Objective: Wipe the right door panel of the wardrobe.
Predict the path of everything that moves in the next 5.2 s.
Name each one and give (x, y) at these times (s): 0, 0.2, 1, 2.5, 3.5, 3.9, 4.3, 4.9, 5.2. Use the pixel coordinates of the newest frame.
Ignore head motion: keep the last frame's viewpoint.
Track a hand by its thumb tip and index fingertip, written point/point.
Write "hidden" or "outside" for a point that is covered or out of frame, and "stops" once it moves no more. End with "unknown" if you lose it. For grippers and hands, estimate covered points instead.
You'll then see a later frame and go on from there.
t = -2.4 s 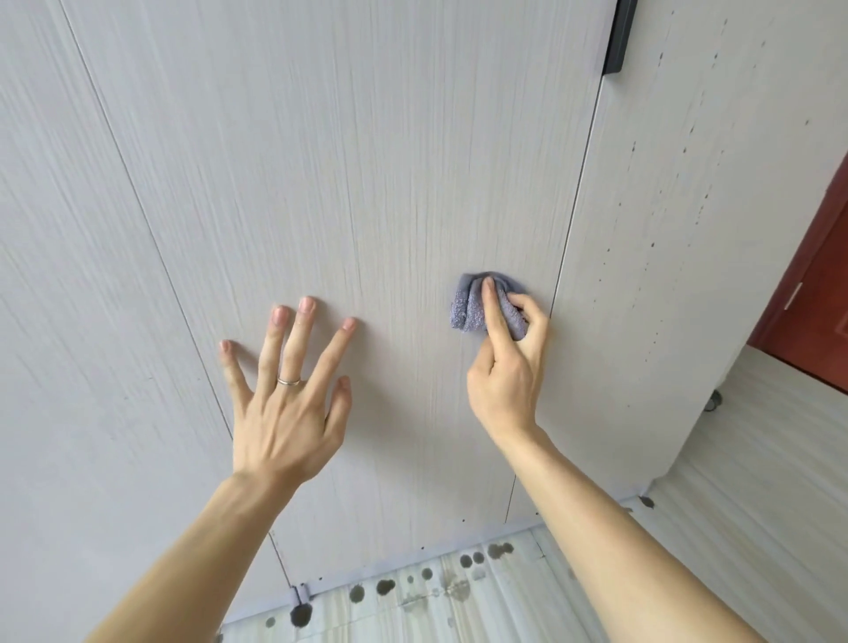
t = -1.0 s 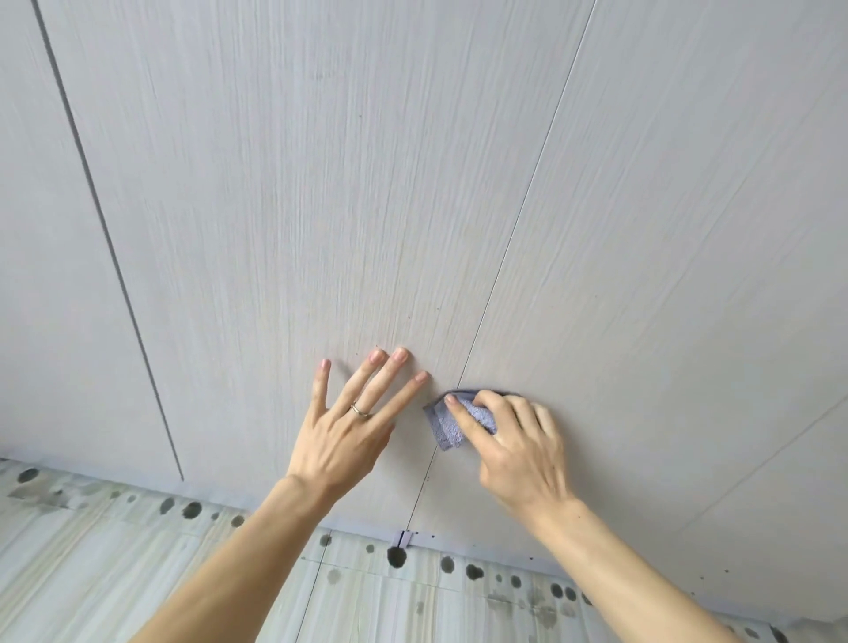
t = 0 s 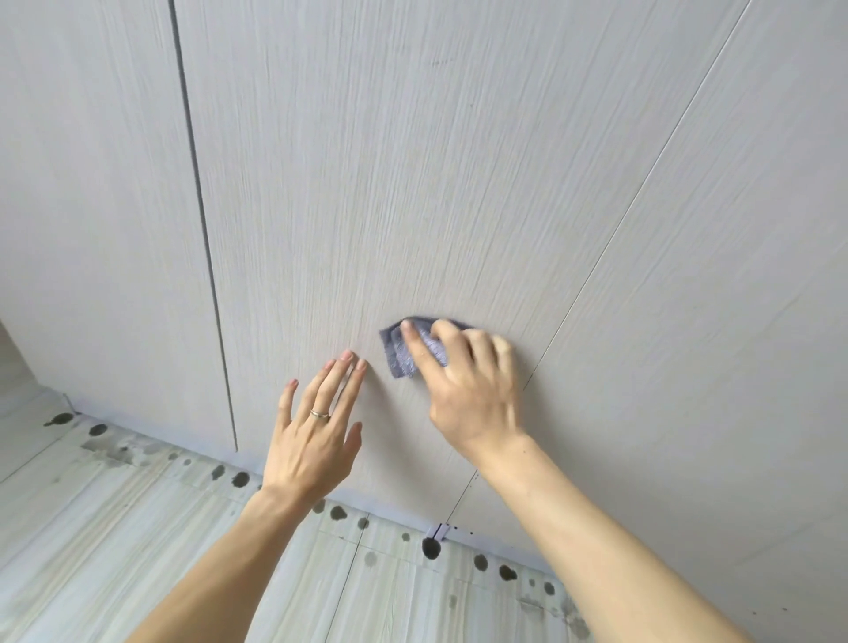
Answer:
purple-grey cleaning cloth: (413, 346) (435, 405) (549, 418) (473, 488) (556, 546) (625, 585) (665, 595) (600, 581) (614, 580)
left hand: (351, 420)/(353, 361) (351, 424)/(353, 363) (452, 428)/(483, 375) (423, 463)/(444, 406) (422, 459)/(440, 412) (484, 488)/(518, 435) (496, 493)/(525, 429) stops
right hand: (443, 358)/(419, 318) (471, 419)/(437, 381) (580, 438)/(562, 395) (503, 487)/(471, 473) (561, 561)/(551, 550) (641, 622)/(635, 579) (686, 614)/(694, 588) (608, 584)/(622, 574) (624, 583)/(635, 576)

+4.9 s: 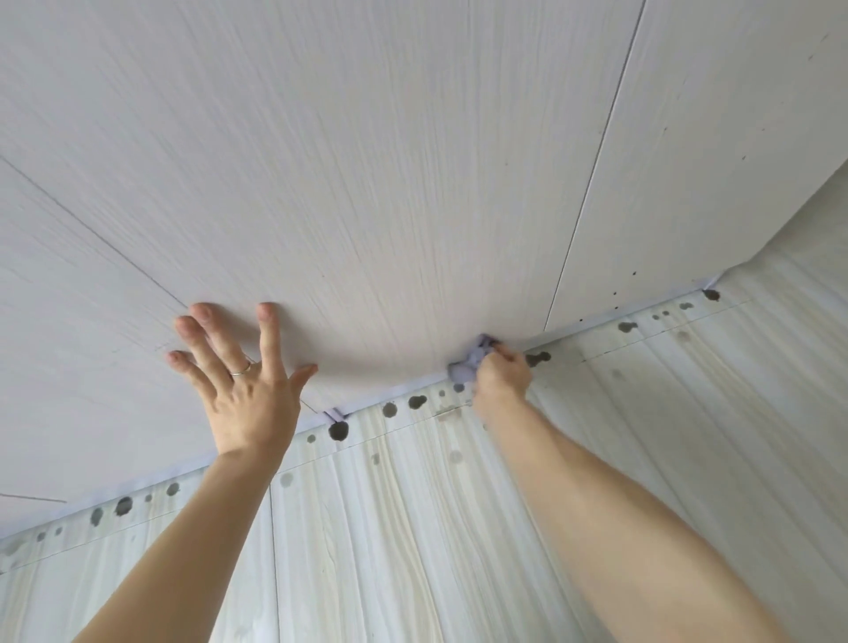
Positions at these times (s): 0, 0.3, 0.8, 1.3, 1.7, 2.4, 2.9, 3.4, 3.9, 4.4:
purple-grey cleaning cloth: (472, 362) (481, 353) (525, 311) (364, 354) (444, 325) (374, 311) (120, 330) outside (38, 352) (272, 347)
left hand: (313, 365)/(253, 295) (313, 368)/(253, 294) (234, 399)/(253, 306) (191, 423)/(209, 323) (139, 440)/(130, 326) (90, 468)/(41, 360) (26, 499)/outside (19, 509)/outside (56, 530)/outside (129, 451)/(124, 338)
right hand: (481, 359)/(486, 344) (492, 349)/(496, 338) (532, 308)/(537, 295) (380, 358)/(367, 331) (453, 336)/(450, 305) (383, 313)/(384, 281) (164, 340)/(112, 313) outside (93, 349)/(31, 334) (287, 349)/(257, 342)

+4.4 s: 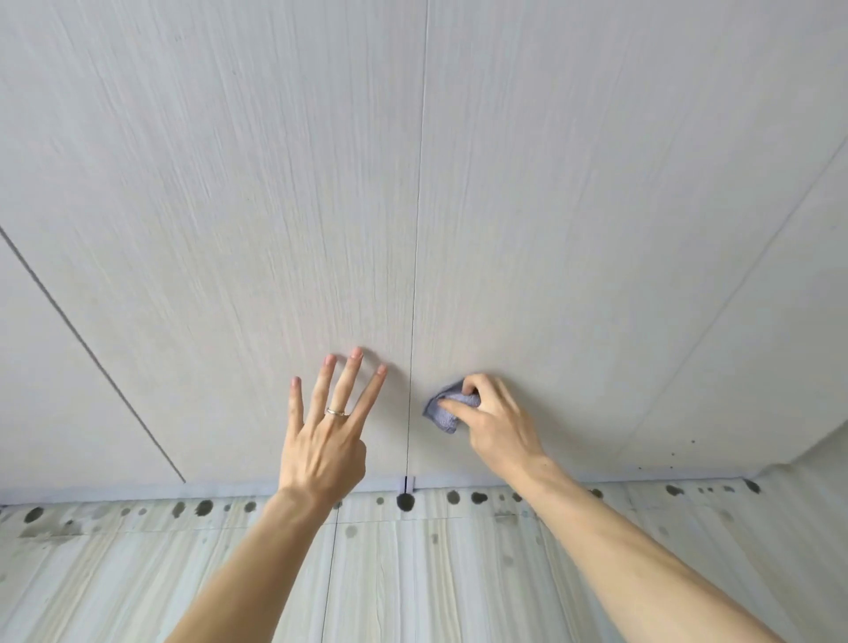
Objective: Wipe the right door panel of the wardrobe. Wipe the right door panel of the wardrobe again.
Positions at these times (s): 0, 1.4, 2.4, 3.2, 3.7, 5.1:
purple-grey cleaning cloth: (449, 404) (718, 268) (590, 431) (510, 454) outside hidden
left hand: (329, 445)/(373, 367) (585, 314)/(633, 265) (493, 409)/(526, 360) (489, 421)/(470, 437) outside unknown
right hand: (458, 409)/(442, 398) (730, 289)/(732, 250) (602, 441)/(592, 420) (506, 421)/(493, 455) outside unknown

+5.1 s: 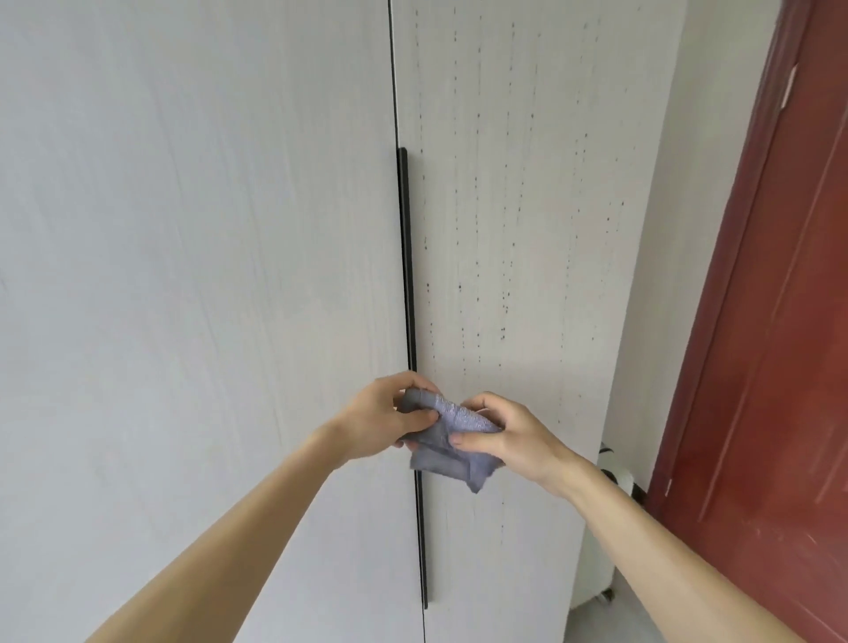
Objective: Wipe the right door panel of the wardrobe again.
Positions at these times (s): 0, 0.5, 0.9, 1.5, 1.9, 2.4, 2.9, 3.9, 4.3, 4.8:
purple-grey cleaning cloth: (450, 437) (520, 154) outside outside outside outside outside outside outside outside
left hand: (430, 415)/(435, 404) (439, 168)/(438, 109) (410, 2)/outside (399, 28)/outside (396, 32)/outside (395, 35)/outside (395, 33)/outside (402, 30)/outside (393, 32)/outside (396, 32)/outside
right hand: (451, 440)/(456, 423) (534, 148)/(519, 125) outside outside outside outside outside outside outside outside

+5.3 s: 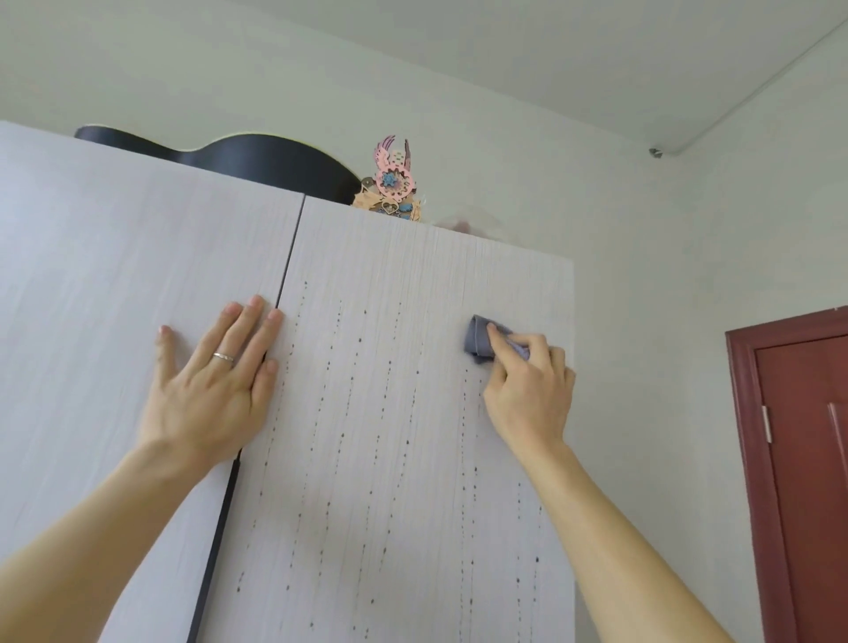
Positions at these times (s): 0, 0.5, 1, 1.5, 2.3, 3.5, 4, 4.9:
purple-grey cleaning cloth: (486, 339) (399, 366) (375, 345) (341, 317) (295, 365) (366, 466) (451, 397) (510, 443)
left hand: (266, 359)/(268, 316) (250, 414)/(246, 354) (237, 427)/(241, 367) (236, 432)/(238, 371) (231, 435)/(231, 377) (227, 443)/(237, 377) stops
right hand: (509, 364)/(493, 332) (427, 382)/(406, 352) (399, 360)/(380, 331) (362, 333)/(339, 304) (320, 368)/(288, 347) (397, 473)/(369, 445) (471, 415)/(455, 381) (538, 464)/(514, 430)

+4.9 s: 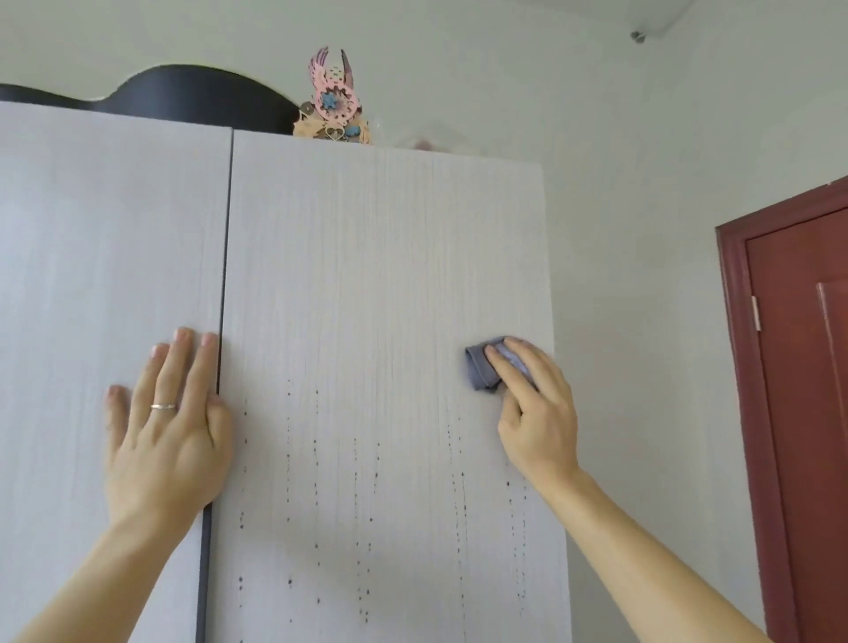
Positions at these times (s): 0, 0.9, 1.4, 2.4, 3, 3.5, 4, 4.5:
purple-grey cleaning cloth: (492, 363) (466, 356) (380, 354) (267, 359) (283, 394) (438, 395) (486, 393) (503, 520)
left hand: (202, 399)/(204, 338) (212, 436)/(191, 385) (205, 491)/(182, 437) (203, 509)/(182, 457) (202, 509)/(183, 457) (203, 510)/(184, 456) stops
right hand: (521, 379)/(495, 351) (499, 387)/(488, 342) (415, 374)/(399, 338) (301, 355)/(282, 330) (316, 390)/(296, 368) (466, 410)/(446, 380) (521, 413)/(500, 378) (543, 538)/(513, 497)

